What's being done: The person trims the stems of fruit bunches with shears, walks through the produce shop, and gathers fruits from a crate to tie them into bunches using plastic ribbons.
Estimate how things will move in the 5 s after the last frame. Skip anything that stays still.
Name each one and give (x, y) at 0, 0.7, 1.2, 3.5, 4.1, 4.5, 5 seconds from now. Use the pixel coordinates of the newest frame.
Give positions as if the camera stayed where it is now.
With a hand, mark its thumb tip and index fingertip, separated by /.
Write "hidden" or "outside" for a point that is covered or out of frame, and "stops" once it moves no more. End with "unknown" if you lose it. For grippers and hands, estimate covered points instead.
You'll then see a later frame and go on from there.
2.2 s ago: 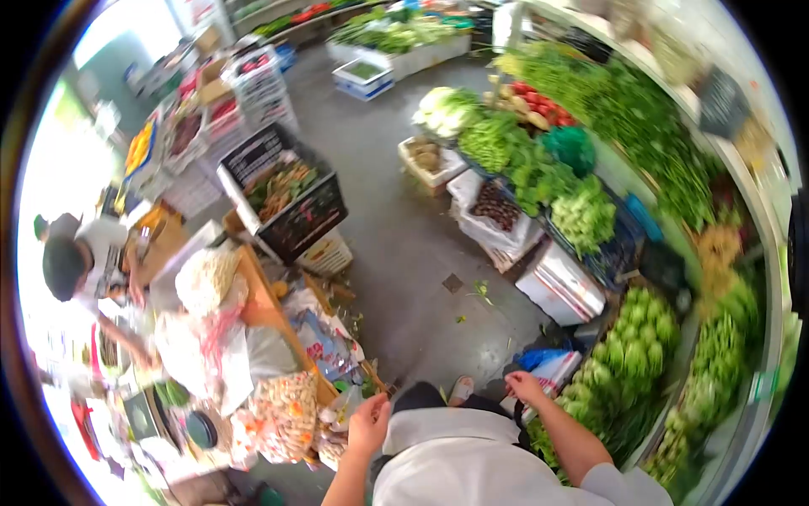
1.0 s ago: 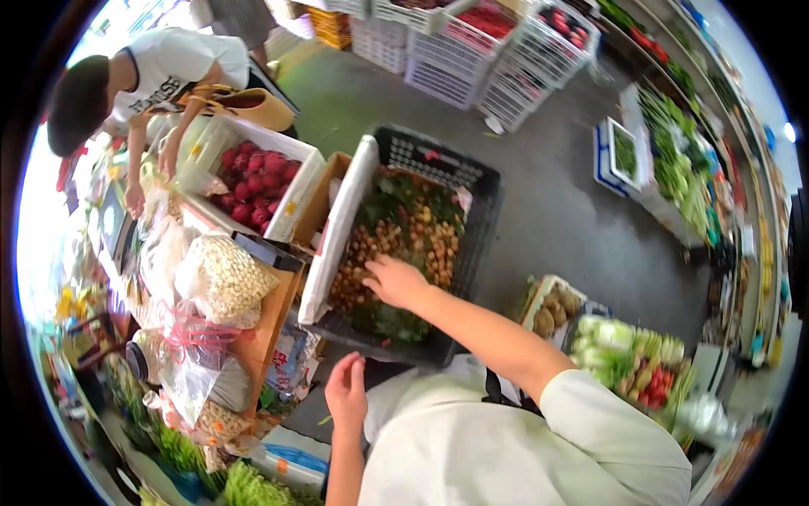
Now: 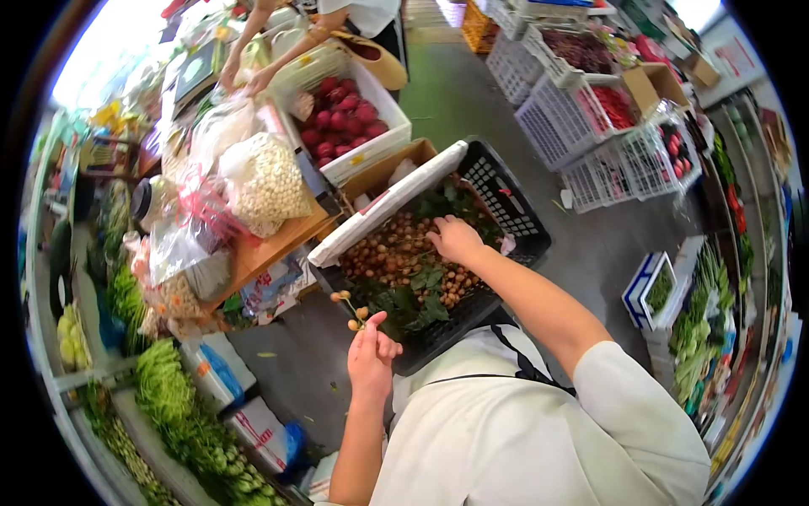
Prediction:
bunch of yellow wampee fruit: (354, 314) (433, 260) (425, 287) hidden (398, 322) (396, 326) (403, 311)
branching wampee sprig: hidden hidden hidden hidden (401, 261) (398, 269) (409, 283)
left hand: (368, 324)/(386, 317) (445, 278)/(451, 268) (426, 298)/(434, 296) unknown
right hand: (431, 229)/(440, 231) (473, 283)/(455, 271) (481, 308)/(474, 306) (384, 239)/(391, 233) (390, 247)/(400, 245) (418, 263)/(419, 275) (418, 273)/(422, 289)

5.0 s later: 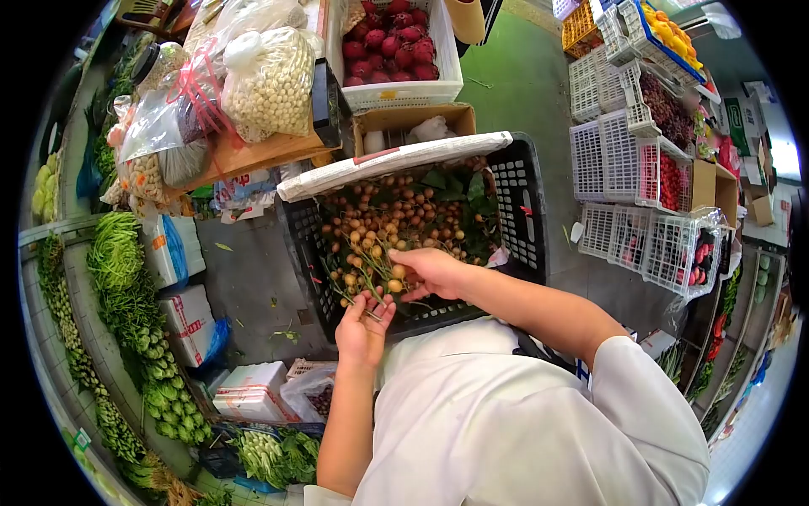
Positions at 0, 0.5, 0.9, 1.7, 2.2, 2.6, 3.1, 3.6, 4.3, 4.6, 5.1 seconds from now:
bunch of yellow wampee fruit: (358, 285) (373, 267) (371, 259) (366, 252) (368, 244) (351, 264) (344, 284) (347, 275) (343, 274) (336, 284) (335, 286)
left hand: (359, 296)/(369, 294) (368, 292)/(377, 291) (373, 288)/(383, 284) (383, 252)/(399, 262) (379, 253)/(395, 259) (370, 277)/(380, 284) (369, 298)/(378, 310) (366, 288)/(367, 306) (360, 297)/(384, 311) (358, 296)/(370, 319) (353, 305)/(358, 329)
right hand: (390, 255)/(388, 271) (418, 276)/(421, 285) (401, 266)/(403, 257) (396, 254)/(408, 264) (390, 280)/(393, 274) (394, 247)/(394, 240) (391, 232)/(391, 230) (409, 248)/(399, 242) (407, 324)/(395, 317) (413, 296)/(404, 296) (409, 254)/(418, 235)

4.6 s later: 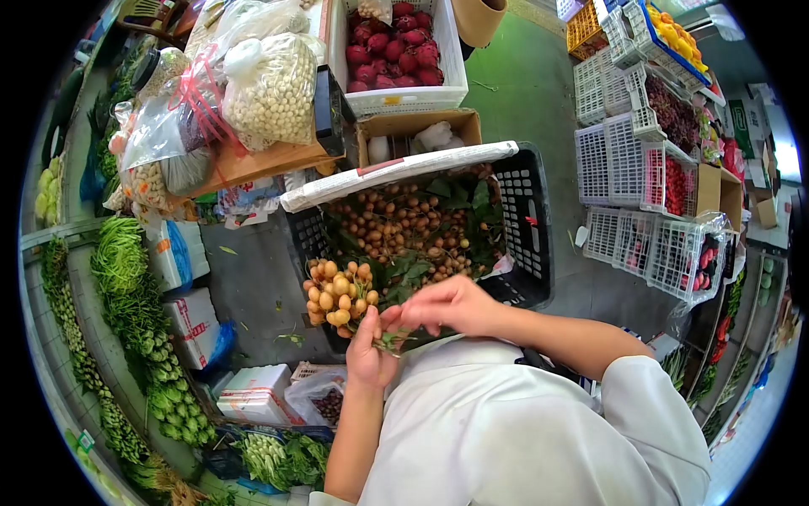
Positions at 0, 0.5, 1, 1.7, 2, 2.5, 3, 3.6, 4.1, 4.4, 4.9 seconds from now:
bunch of yellow wampee fruit: (340, 296) (340, 299) (341, 304) (350, 303) (345, 307) (348, 310) (358, 306) (353, 307) (362, 299) (371, 290) (365, 288)
small wampee sprig: hidden hidden hidden hidden hidden hidden hidden (433, 236) (392, 248) hidden hidden
left hand: (362, 309)/(375, 331) (357, 317)/(362, 342) (365, 319)/(372, 341) (379, 313)/(407, 316) (378, 310)/(396, 309) (376, 317)/(390, 324) (375, 316)/(389, 334) (375, 315)/(385, 334) (385, 311)/(394, 330) (391, 306)/(408, 325) (377, 310)/(406, 322)
right hand: (417, 310)/(409, 310) (414, 264)/(423, 244) (431, 248)/(433, 249) (397, 323)/(399, 321) (404, 319)/(403, 317) (469, 231)/(466, 231) (413, 242)/(420, 233) (443, 235)/(447, 238) (430, 267)/(421, 263) (403, 314)/(394, 302) (409, 323)/(404, 318)

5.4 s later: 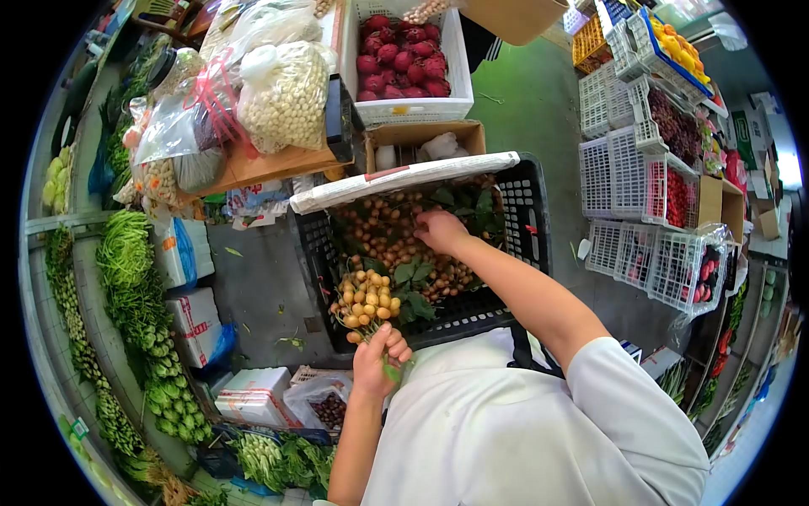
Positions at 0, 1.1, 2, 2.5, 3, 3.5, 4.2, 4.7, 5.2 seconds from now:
bunch of yellow wampee fruit: (365, 301) (370, 292) (358, 318) (356, 315) (360, 314) (358, 315) (358, 307) (372, 297) (377, 293)
small wampee sprig: hidden hidden hidden hidden hidden hidden (422, 224) (426, 240) hidden
left hand: (385, 325)/(386, 333) (385, 307)/(387, 323) (379, 336)/(384, 351) (377, 334)/(381, 347) (382, 334)/(384, 349) (380, 334)/(382, 348) (377, 327)/(379, 340) (388, 316)/(389, 333) (394, 311)/(395, 324)
right hand: (416, 234)/(419, 224) (471, 242)/(474, 243) (402, 211)/(390, 192) (412, 222)/(410, 215) (405, 230)/(400, 216) (421, 239)/(420, 234) (440, 253)/(439, 242) (434, 250)/(439, 238) (452, 240)/(450, 266)

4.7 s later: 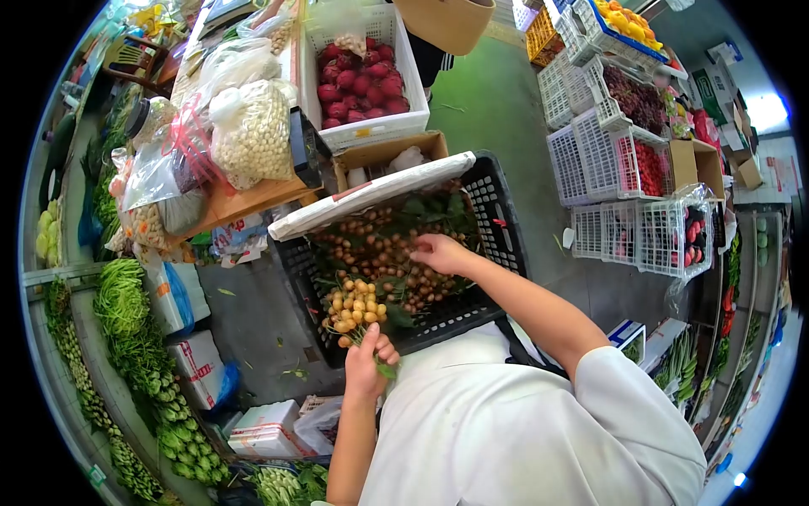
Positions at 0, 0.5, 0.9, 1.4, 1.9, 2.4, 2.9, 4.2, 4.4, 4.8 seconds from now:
bunch of yellow wampee fruit: (354, 309) (359, 304) (354, 302) (357, 297) (357, 297) (369, 291) (368, 275) (352, 290) (363, 287) (363, 282)
long wampee sprig: hidden (417, 262) (415, 256) (404, 248) (385, 256) (397, 242) hidden hidden hidden hidden
short wampee sprig: hidden hidden hidden hidden hidden hidden hidden (422, 251) (385, 233) hidden
left hand: (372, 325)/(376, 341) (377, 319)/(380, 332) (373, 317)/(375, 332) (374, 311)/(377, 326) (377, 311)/(382, 320) (395, 302)/(399, 309) (388, 286)/(400, 283) (376, 312)/(383, 322) (384, 307)/(394, 314) (381, 298)/(410, 312)
right hand: (410, 259)/(414, 247) (426, 246)/(430, 273) (428, 269)/(436, 280) (442, 260)/(442, 302) (426, 275)/(445, 278) (418, 260)/(427, 264) (400, 295)/(401, 288) (447, 269)/(447, 267) (421, 276)/(415, 258) (406, 336)/(398, 315)

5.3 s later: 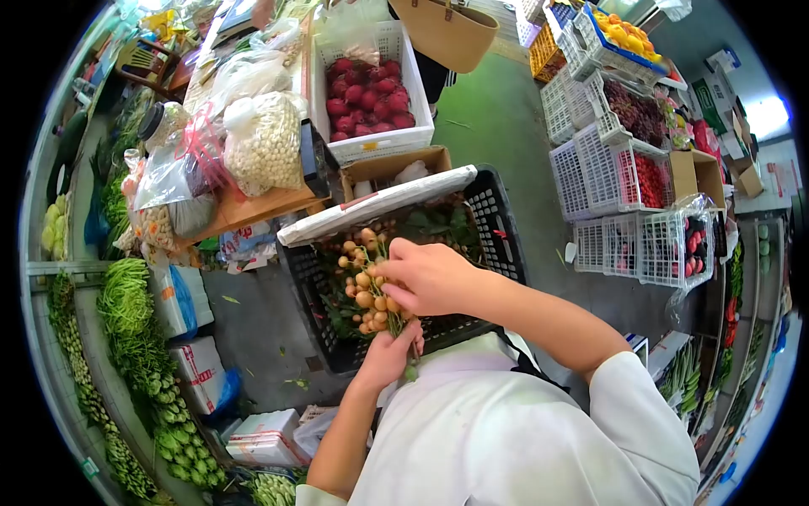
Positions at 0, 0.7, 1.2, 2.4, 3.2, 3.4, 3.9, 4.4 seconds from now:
bunch of yellow wampee fruit: (374, 288) (389, 290) (358, 300) (354, 297) (343, 301) (344, 303) (344, 309) (369, 292)
large wampee sprig: hidden hidden hidden (425, 281) (442, 275) (443, 277) (407, 280) (389, 253)
left hand: (414, 321)/(419, 335) (416, 332)/(412, 336) (371, 322)/(380, 327) (372, 320)/(369, 337) (365, 322)/(375, 328) (369, 320)/(380, 329) (369, 317)/(376, 324) (385, 302)/(395, 314)
right hand: (391, 286)/(384, 275) (422, 303)/(426, 291) (471, 239)/(473, 233) (440, 280)/(445, 277) (486, 263)/(474, 268) (499, 256)/(482, 263) (430, 273)/(425, 277) (405, 275)/(403, 266)

